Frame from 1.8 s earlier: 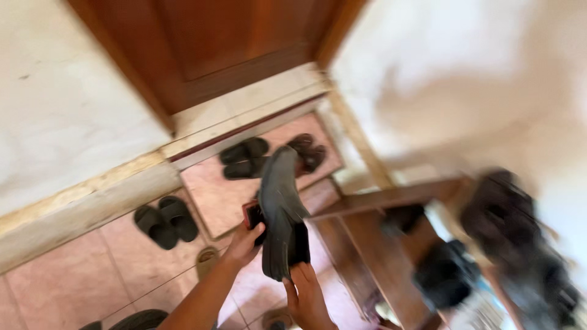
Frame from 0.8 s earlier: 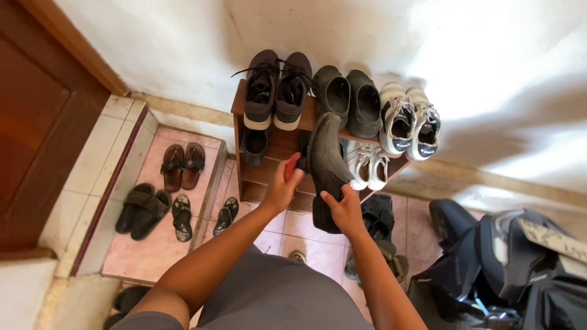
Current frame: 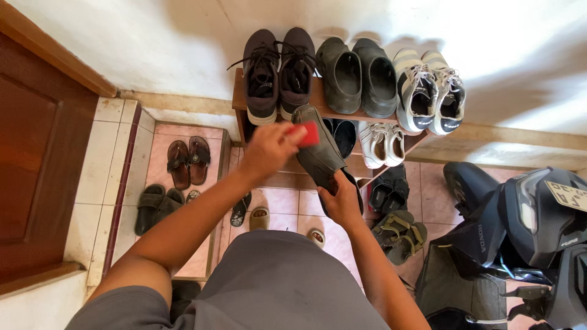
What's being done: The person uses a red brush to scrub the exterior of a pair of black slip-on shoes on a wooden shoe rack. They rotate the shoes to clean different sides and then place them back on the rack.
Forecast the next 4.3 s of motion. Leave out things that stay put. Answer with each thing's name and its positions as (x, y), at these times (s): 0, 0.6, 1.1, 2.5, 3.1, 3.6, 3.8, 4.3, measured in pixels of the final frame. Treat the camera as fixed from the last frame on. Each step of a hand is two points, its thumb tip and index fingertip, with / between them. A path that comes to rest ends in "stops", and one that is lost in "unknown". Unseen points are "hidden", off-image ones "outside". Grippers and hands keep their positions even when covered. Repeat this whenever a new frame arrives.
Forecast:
black slip-on shoe: (323, 160) (324, 159) (324, 158) (329, 168) (333, 171) (325, 172) (323, 173) (313, 181)
red shoe brush: (304, 136) (306, 135) (322, 145) (334, 169) (294, 139) (309, 152) (289, 157) (303, 176)
left hand: (300, 150)/(307, 131) (296, 144)/(308, 129) (326, 167)/(314, 128) (325, 182)/(336, 158) (297, 153)/(300, 136) (305, 167)/(306, 147) (296, 172)/(294, 153) (302, 189)/(299, 171)
right hand: (319, 189)/(326, 172) (322, 183)/(327, 175) (323, 179)/(315, 166) (343, 197)/(368, 172) (351, 196)/(372, 176) (350, 189)/(361, 171) (348, 188)/(357, 169) (348, 188)/(344, 173)

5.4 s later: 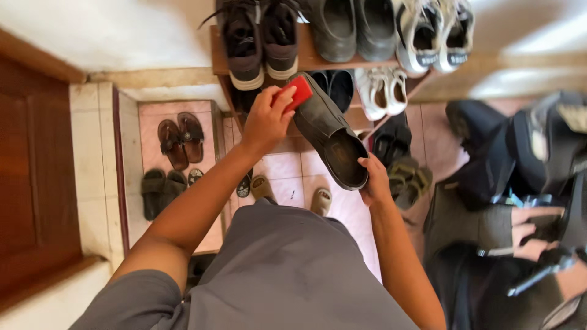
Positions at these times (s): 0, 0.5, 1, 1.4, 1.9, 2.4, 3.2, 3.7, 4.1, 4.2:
black slip-on shoe: (328, 131) (341, 131) (341, 115) (348, 109) (348, 97) (332, 107) (321, 108) (317, 111) (311, 106) (312, 106)
red shoe brush: (293, 93) (319, 120) (341, 144) (347, 132) (337, 115) (333, 136) (347, 141) (283, 97) (274, 94) (263, 88)
left hand: (293, 116)/(295, 91) (312, 134)/(319, 112) (331, 154)/(337, 135) (341, 144)/(346, 125) (337, 136)/(336, 112) (340, 154)/(335, 132) (342, 157)/(345, 137) (287, 115)/(282, 92) (272, 112)/(272, 90) (267, 105)/(264, 81)
right hand: (363, 160)/(355, 149) (368, 172)/(352, 162) (372, 150)/(350, 146) (382, 133)/(360, 137) (387, 115)/(361, 121) (369, 121)/(348, 129) (357, 110)/(336, 125) (353, 113)/(331, 127) (348, 124)/(348, 123) (348, 126)/(348, 122)

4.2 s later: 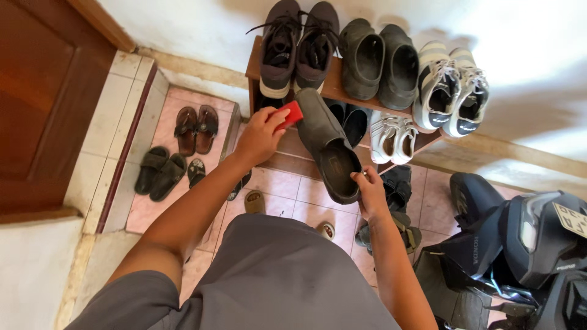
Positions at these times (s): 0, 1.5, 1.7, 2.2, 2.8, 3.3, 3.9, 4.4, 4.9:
black slip-on shoe: (327, 145) (384, 47) (371, 46) (366, 58) (377, 53) (377, 70) (377, 62) (380, 63) (381, 60)
red shoe brush: (287, 116) (379, 54) (391, 49) (369, 40) (342, 16) (364, 28) (372, 20) (398, 48) (380, 19)
left hand: (285, 132)/(290, 110) (372, 75)/(378, 51) (383, 70)/(389, 46) (363, 62)/(368, 41) (343, 31)/(337, 6) (360, 46)/(362, 21) (360, 38)/(374, 21) (381, 58)/(398, 45) (372, 37)/(383, 21)
right hand: (354, 174)/(355, 170) (392, 87)/(420, 67) (379, 93)/(409, 69) (381, 96)/(398, 73) (405, 74)/(412, 65) (393, 101)/(399, 91) (391, 76)/(392, 59) (395, 73)/(397, 61) (393, 72)/(396, 61)

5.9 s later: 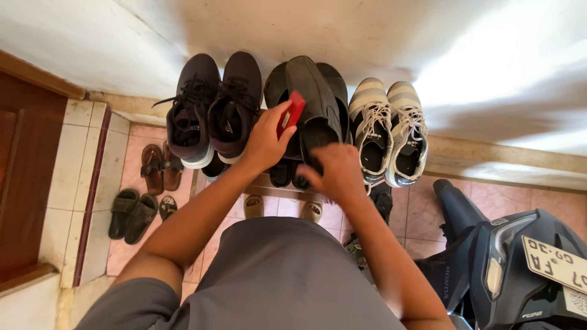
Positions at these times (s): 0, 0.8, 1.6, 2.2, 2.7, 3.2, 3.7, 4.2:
black slip-on shoe: (315, 115) (328, 117) (326, 122) (323, 121) (322, 118) (319, 116) (302, 112) (300, 111)
red shoe brush: (292, 112) (301, 136) (321, 64) (313, 112) (308, 83) (291, 87) (278, 138) (314, 169)
left hand: (295, 130)/(290, 102) (298, 155)/(302, 131) (312, 79)/(322, 54) (304, 128)/(313, 108) (299, 104)/(301, 79) (288, 105)/(290, 81) (274, 155)/(272, 133) (299, 154)/(316, 163)
right hand: (305, 169)/(317, 153) (327, 167)/(333, 160) (327, 173)/(328, 168) (328, 169)/(327, 165) (328, 166)/(328, 161) (329, 163)/(326, 156) (291, 173)/(292, 161) (332, 174)/(323, 153)

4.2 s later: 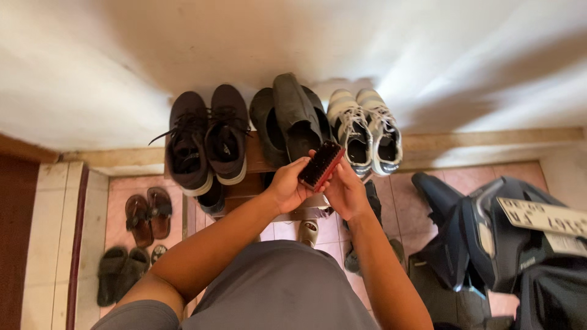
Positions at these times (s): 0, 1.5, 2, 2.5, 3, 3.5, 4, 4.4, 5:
black slip-on shoe: (297, 119) (267, 137) (280, 126) (278, 131) (294, 124) (294, 119) (277, 150) (275, 149) (289, 122)
red shoe brush: (322, 166) (282, 96) (301, 148) (306, 109) (332, 115) (350, 123) (296, 110) (301, 106) (295, 162)
left hand: (305, 157)/(321, 161) (262, 180)/(254, 182) (272, 145)/(278, 143) (274, 159)/(276, 165) (286, 138)/(287, 127) (316, 142)/(318, 135) (287, 189)/(270, 180) (281, 196)/(268, 191) (269, 162)/(266, 166)
right hand: (341, 164)/(327, 149) (288, 102)/(280, 84) (311, 161)/(301, 136) (308, 114)/(304, 94) (340, 120)/(336, 93) (354, 129)/(351, 105) (302, 118)/(296, 100) (304, 115)/(303, 97) (303, 175)/(297, 151)

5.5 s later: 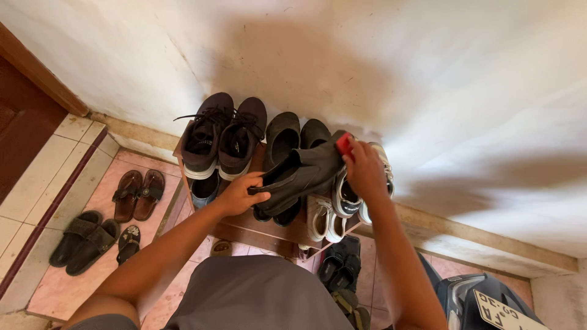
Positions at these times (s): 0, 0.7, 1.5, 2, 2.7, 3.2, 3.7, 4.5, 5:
black slip-on shoe: (301, 174) (308, 166) (309, 160) (310, 162) (310, 143) (303, 153) (310, 152) (328, 144) (316, 166)
red shoe brush: (345, 145) (334, 154) (312, 149) (376, 155) (322, 144) (356, 137) (321, 142) (336, 174) (342, 171)
left hand: (267, 196)/(255, 196) (270, 176)/(271, 176) (282, 182)/(278, 182) (276, 185)/(272, 184) (286, 157)/(285, 158) (274, 158)/(282, 165) (288, 155)/(295, 164) (317, 167)/(321, 162) (305, 199)/(302, 186)
right hand: (346, 158)/(351, 140) (332, 165)/(341, 148) (312, 162)/(317, 141) (374, 160)/(384, 148) (323, 158)/(327, 134) (357, 144)/(362, 125) (324, 155)/(326, 132) (337, 185)/(345, 162) (341, 181)/(347, 161)

